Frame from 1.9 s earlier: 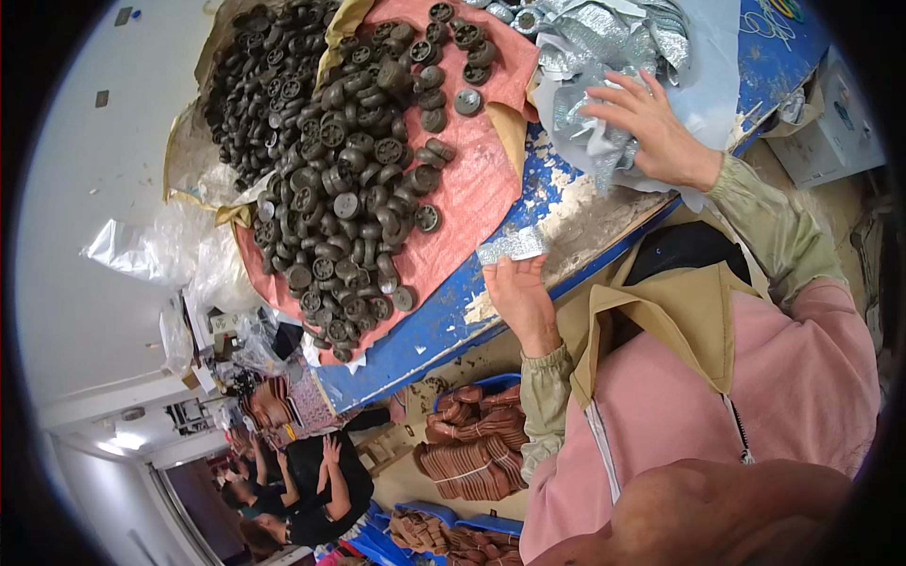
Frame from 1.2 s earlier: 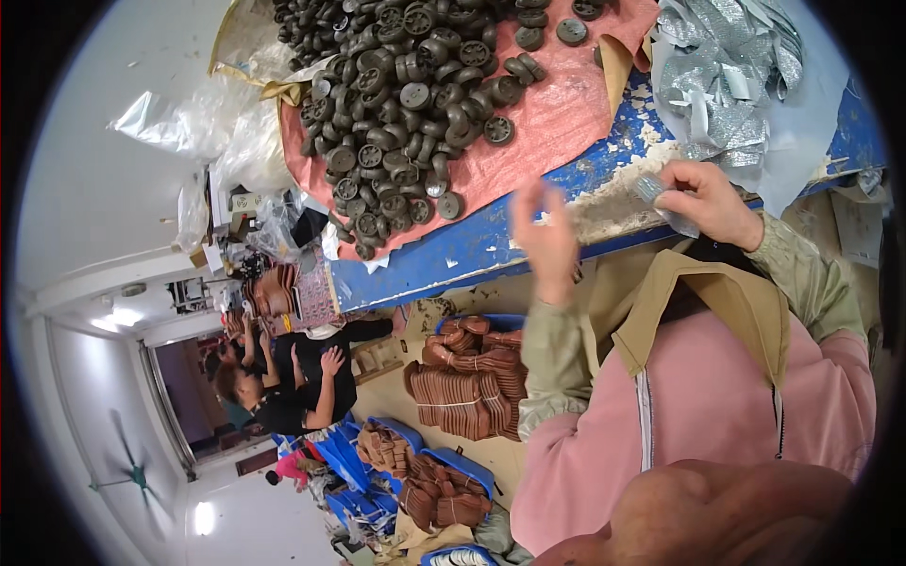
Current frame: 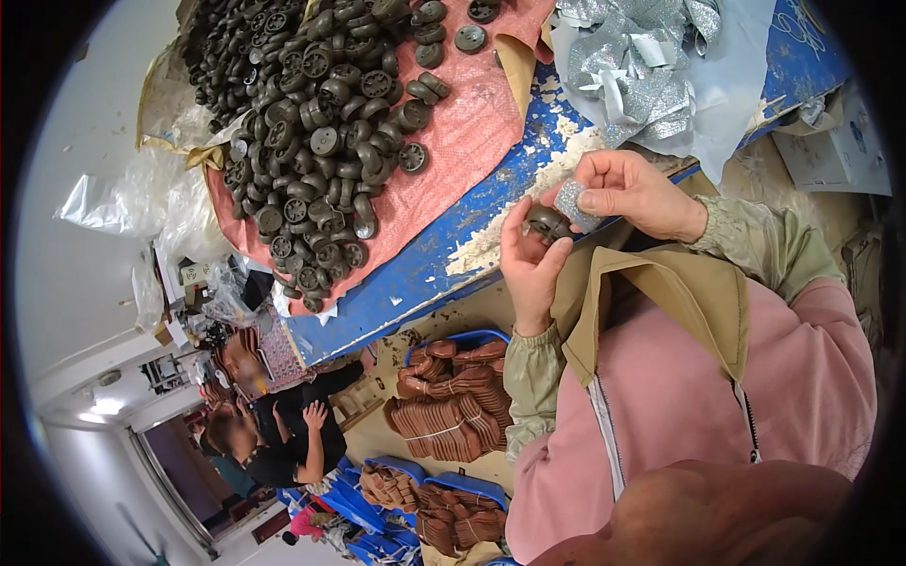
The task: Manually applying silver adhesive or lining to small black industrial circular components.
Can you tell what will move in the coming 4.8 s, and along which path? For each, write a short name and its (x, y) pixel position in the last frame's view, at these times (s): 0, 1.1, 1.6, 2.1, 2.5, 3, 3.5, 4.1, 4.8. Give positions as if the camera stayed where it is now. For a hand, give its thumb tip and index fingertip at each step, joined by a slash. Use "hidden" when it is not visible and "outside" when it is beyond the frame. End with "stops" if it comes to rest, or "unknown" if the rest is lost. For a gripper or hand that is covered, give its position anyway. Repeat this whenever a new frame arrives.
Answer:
black round plastic wheel: (546, 225) (537, 220) (537, 223) (551, 246) (540, 251) (523, 247) (532, 240) (543, 241) (550, 240)
silver glitter strip: (575, 205) (581, 234) (583, 237) (591, 225) (564, 224) (554, 229) (561, 229) (572, 232) (577, 227)
left hand: (569, 240)/(530, 195) (564, 240)/(515, 190) (559, 234)/(517, 194) (565, 264)/(524, 197) (563, 274)/(540, 222) (549, 251)/(518, 221) (557, 239)/(521, 218) (572, 258)/(499, 200) (574, 256)/(506, 191)
right hand: (581, 201)/(580, 200) (563, 221)/(577, 222) (561, 222)/(579, 222) (556, 212)/(562, 217) (570, 225)/(559, 225) (579, 233)/(565, 232) (576, 235)/(577, 238) (586, 238)/(584, 243) (595, 235)/(594, 245)

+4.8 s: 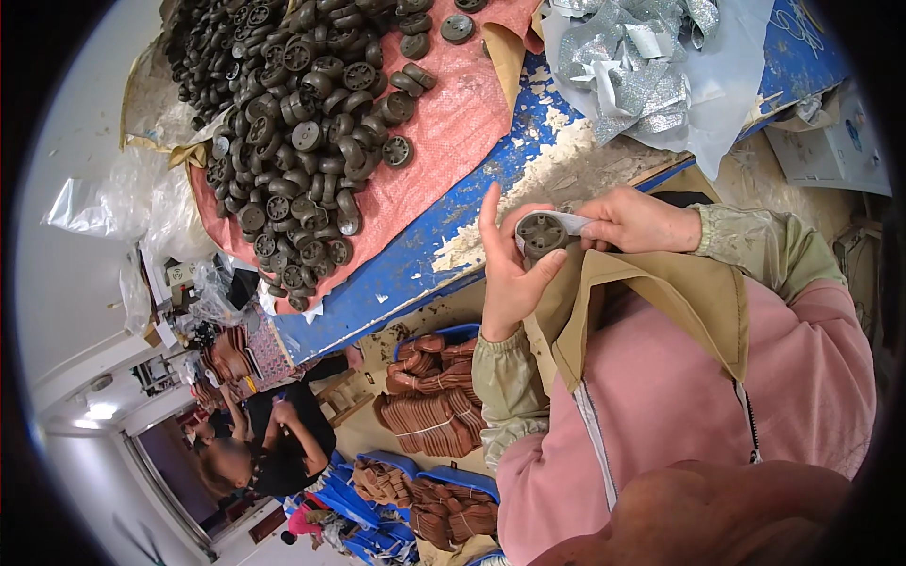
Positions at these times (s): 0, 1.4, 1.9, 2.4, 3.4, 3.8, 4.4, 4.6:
black round plastic wheel: (541, 236) (548, 213) (538, 210) (539, 200) (558, 213) (561, 222) (567, 248) (571, 251)
silver glitter strip: (569, 222) (574, 204) (565, 206) (541, 221) (568, 230) (573, 242) (566, 224) (572, 228)
left hand: (566, 252)/(495, 185) (555, 233)/(514, 171) (556, 226)/(499, 181) (561, 207)/(507, 178) (551, 225)/(525, 173) (559, 249)/(507, 171) (531, 215)/(571, 206) (539, 217)/(578, 210)
right hand: (587, 230)/(586, 240) (588, 212)/(592, 216) (581, 218)/(597, 218) (573, 212)/(578, 213) (581, 224)/(581, 216) (583, 251)/(537, 193) (584, 234)/(542, 210) (564, 211)/(533, 217)

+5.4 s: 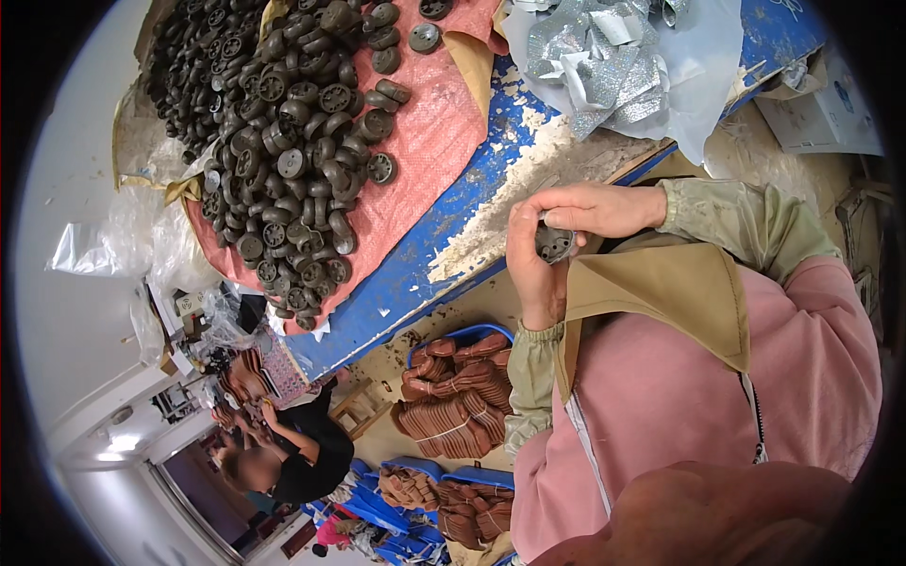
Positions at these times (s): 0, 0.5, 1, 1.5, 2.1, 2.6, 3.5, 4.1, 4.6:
black round plastic wheel: (553, 241) (540, 226) (547, 223) (547, 233) (540, 222) (551, 237) (554, 237) (542, 224) (541, 218)
silver glitter strip: (549, 224) (540, 244) (532, 230) (557, 216) (547, 208) (548, 216) (560, 224) (548, 210) (536, 203)
left hand: (523, 210)/(548, 204) (493, 203)/(526, 192) (506, 207)/(532, 193) (523, 209)/(539, 197) (555, 220)/(519, 193) (507, 214)/(551, 197) (518, 208)/(547, 193) (509, 204)/(536, 192) (490, 209)/(541, 187)
right hand: (551, 223)/(519, 217) (555, 237)/(516, 203) (555, 244)/(517, 203) (571, 249)/(516, 203) (560, 237)/(527, 197) (549, 200)/(515, 203) (550, 213)/(520, 215) (561, 237)/(520, 200) (555, 234)/(517, 197)

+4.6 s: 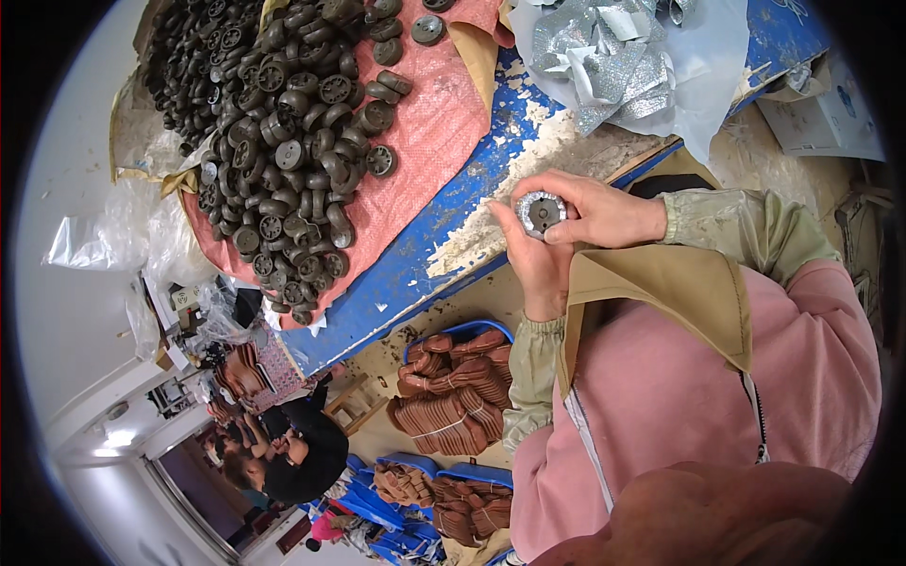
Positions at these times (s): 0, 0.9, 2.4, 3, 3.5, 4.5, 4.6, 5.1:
black round plastic wheel: (542, 214) (554, 223) (571, 212) hidden hidden hidden hidden hidden
silver glitter strip: (538, 198) (552, 240) (569, 219) hidden hidden hidden hidden hidden
silver glitter strip: hidden hidden hidden (558, 79) (507, 123) (555, 194) (556, 196) (570, 193)
left hand: (491, 204)/(543, 182) (512, 206)/(551, 189) (494, 137)/(494, 132) (572, 88)/(567, 102) (486, 150)/(486, 142) (398, 146)/(371, 174) (397, 145)/(369, 177) (389, 151)/(378, 177)
right hand: (557, 230)/(518, 192) (551, 202)/(524, 203) (585, 220)/(552, 193) (611, 101)/(581, 35) (614, 103)/(587, 50) (565, 203)/(561, 192) (564, 206)/(560, 195) (582, 203)/(578, 194)

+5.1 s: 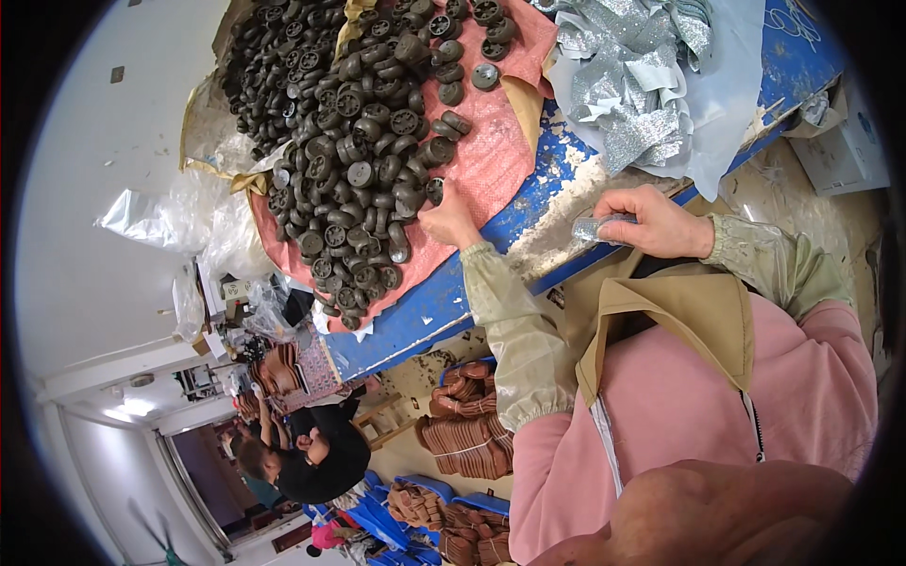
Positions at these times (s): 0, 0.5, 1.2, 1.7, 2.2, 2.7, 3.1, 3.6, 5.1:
black round plastic wheel: (435, 191) (495, 217) (494, 232) (519, 239) (546, 228) (551, 227) (552, 226) (551, 229) (539, 253)
silver glitter strip: (596, 226) (590, 222) (597, 231) (598, 228) (599, 247) (600, 245) (601, 244) (599, 245) (570, 238)
left hand: (447, 182)/(435, 204) (509, 218)/(488, 213) (508, 230)/(487, 221) (513, 246)/(508, 220) (536, 250)/(526, 208) (580, 247)/(531, 208) (581, 244)/(533, 207) (574, 240)/(534, 210) (565, 256)/(542, 232)
right hand: (605, 235)/(603, 228) (596, 225)/(594, 218) (598, 228)/(601, 225) (587, 221)/(591, 219) (581, 237)/(586, 231) (582, 232)/(587, 229) (581, 230)/(588, 229) (579, 229)/(586, 230) (588, 243)/(577, 236)

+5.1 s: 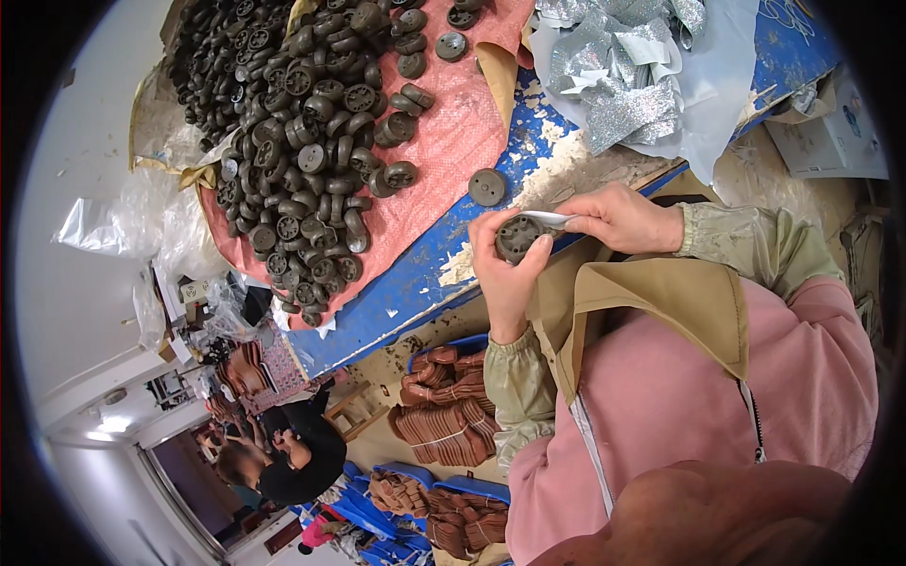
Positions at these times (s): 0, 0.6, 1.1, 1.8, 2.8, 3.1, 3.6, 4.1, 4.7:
black round plastic wheel: (520, 239) (539, 239) (536, 232) (544, 229) (551, 219) (547, 221) (561, 221) (552, 218) (565, 245)
silver glitter strip: (549, 221) (564, 222) (563, 223) (570, 223) (551, 237) (570, 221) (561, 241) (562, 233) (562, 223)
left hand: (544, 240)/(518, 214) (557, 254)/(501, 201) (560, 239)/(489, 199) (569, 245)/(502, 192) (574, 231)/(519, 187) (553, 238)/(521, 190) (587, 233)/(540, 196) (546, 235)/(534, 197) (526, 222)/(554, 193)
right hand: (570, 226)/(557, 219) (576, 226)/(563, 222) (577, 231)/(567, 230) (584, 233)/(581, 239) (587, 227)/(597, 233) (591, 234)/(597, 242) (583, 235)/(589, 239) (590, 249)/(558, 190) (586, 247)/(556, 212)

